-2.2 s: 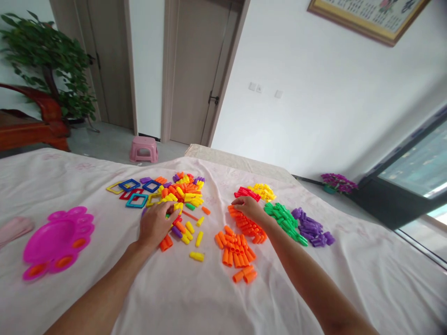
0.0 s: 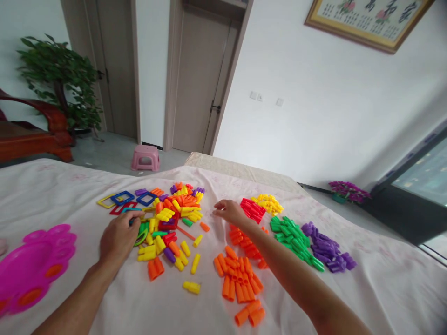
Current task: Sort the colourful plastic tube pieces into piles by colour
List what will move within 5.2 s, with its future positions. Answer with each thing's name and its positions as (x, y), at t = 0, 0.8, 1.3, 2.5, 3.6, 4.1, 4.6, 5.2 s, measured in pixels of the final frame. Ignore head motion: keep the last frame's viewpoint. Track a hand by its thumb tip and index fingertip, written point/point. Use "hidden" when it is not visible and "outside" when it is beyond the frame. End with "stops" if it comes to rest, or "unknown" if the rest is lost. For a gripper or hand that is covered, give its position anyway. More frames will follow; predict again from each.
yellow tube piece: (195, 216) (195, 216) (195, 216) (267, 196) hidden hidden hidden hidden
yellow tube piece: hidden hidden hidden hidden (195, 209) (209, 203) (264, 198) hidden
right hand: (216, 211)/(216, 208) (193, 224)/(195, 213) (199, 224)/(193, 212) (268, 195)/(268, 192) (198, 217)/(196, 215) (212, 205)/(212, 204) (270, 201)/(266, 198) (241, 197)/(237, 195)

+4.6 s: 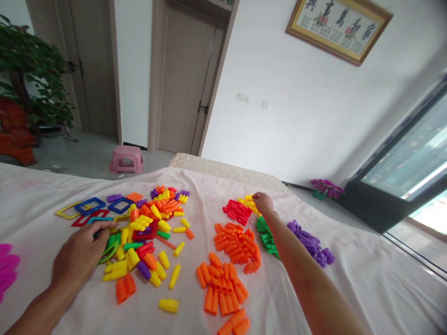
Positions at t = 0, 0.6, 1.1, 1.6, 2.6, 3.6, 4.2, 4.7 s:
yellow tube piece: (164, 226) (164, 226) (165, 223) (229, 198) hidden hidden hidden hidden
yellow tube piece: (185, 222) (185, 222) (185, 222) (185, 222) (185, 222) (227, 198) (259, 199) hidden
right hand: (256, 200)/(252, 198) (227, 198)/(223, 196) (165, 230)/(165, 224) (231, 199)/(229, 197) (216, 204)/(211, 202) (227, 203)/(227, 199) (260, 202)/(260, 199) (239, 198)/(235, 194)

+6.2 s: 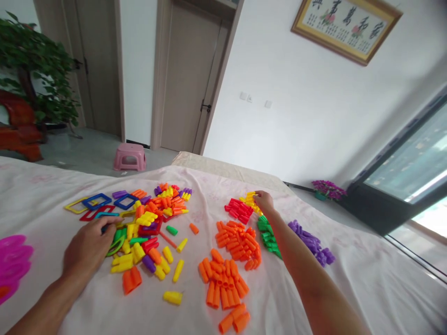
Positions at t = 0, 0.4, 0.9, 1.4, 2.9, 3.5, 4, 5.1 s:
yellow tube piece: (221, 198) (248, 198) hidden hidden hidden hidden hidden hidden
single orange tube piece: (194, 228) (194, 228) (194, 228) (194, 228) (194, 228) (194, 228) (194, 228) (221, 225)
double orange tube piece: (242, 322) (242, 322) (242, 322) (242, 322) (242, 322) (242, 322) (235, 316) (235, 316)

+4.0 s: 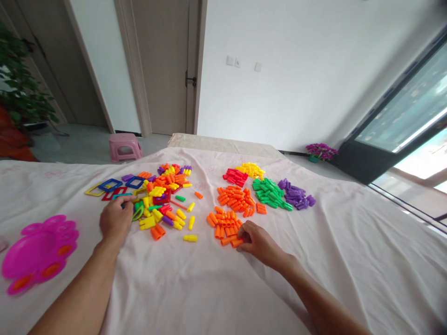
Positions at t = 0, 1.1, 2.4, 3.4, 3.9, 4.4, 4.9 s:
single orange tube piece: (198, 195) (221, 189) hidden hidden hidden hidden hidden
wide yellow tube piece: (190, 238) (190, 238) (190, 238) (188, 228) (247, 165) hidden hidden
left hand: (130, 201)/(133, 198) (131, 200)/(134, 197) (119, 204)/(120, 196) (120, 210)/(126, 205) (120, 208)/(125, 206) unknown
right hand: (240, 245)/(242, 240) (224, 191)/(220, 186) (243, 209)/(237, 206) (193, 229)/(187, 227) (248, 169)/(247, 169) (264, 170)/(262, 167) (215, 176)/(210, 176)

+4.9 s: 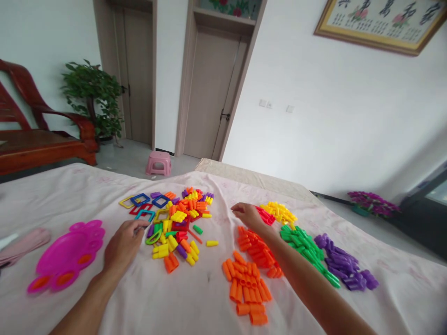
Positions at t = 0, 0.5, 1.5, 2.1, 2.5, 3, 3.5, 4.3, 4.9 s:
green tube piece: (198, 230) (197, 230) (311, 251) hidden hidden hidden hidden hidden hidden
red tube piece: (182, 236) (182, 236) (182, 236) (182, 236) (181, 235) (193, 229) (264, 234) hidden hidden
dark red square tile: (181, 224) (181, 224) (181, 224) (181, 224) (181, 224) (181, 224) (181, 224) (181, 224) (185, 214)
right hand: (237, 212)/(232, 210) (200, 232)/(198, 232) (309, 247)/(315, 242) (254, 241)/(248, 236) (188, 236)/(177, 230) (193, 235)/(192, 223) (269, 242)/(262, 233) (195, 231)/(193, 221) (186, 222)/(185, 219)

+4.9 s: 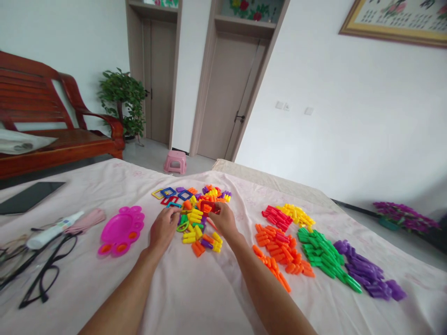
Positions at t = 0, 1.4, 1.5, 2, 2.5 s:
dark red square tile: (210, 207) (179, 217) (179, 217) (174, 207) (166, 205)
dark yellow square tile: hidden hidden hidden (189, 205) (180, 206)
left hand: (177, 213)/(182, 211) (174, 217)/(174, 213) (174, 218)/(173, 213) (177, 200)/(177, 209) (172, 204)/(171, 205)
right hand: (211, 215)/(210, 212) (221, 216)/(217, 209) (221, 215)/(217, 208) (191, 210)/(197, 202) (174, 206)/(179, 202)

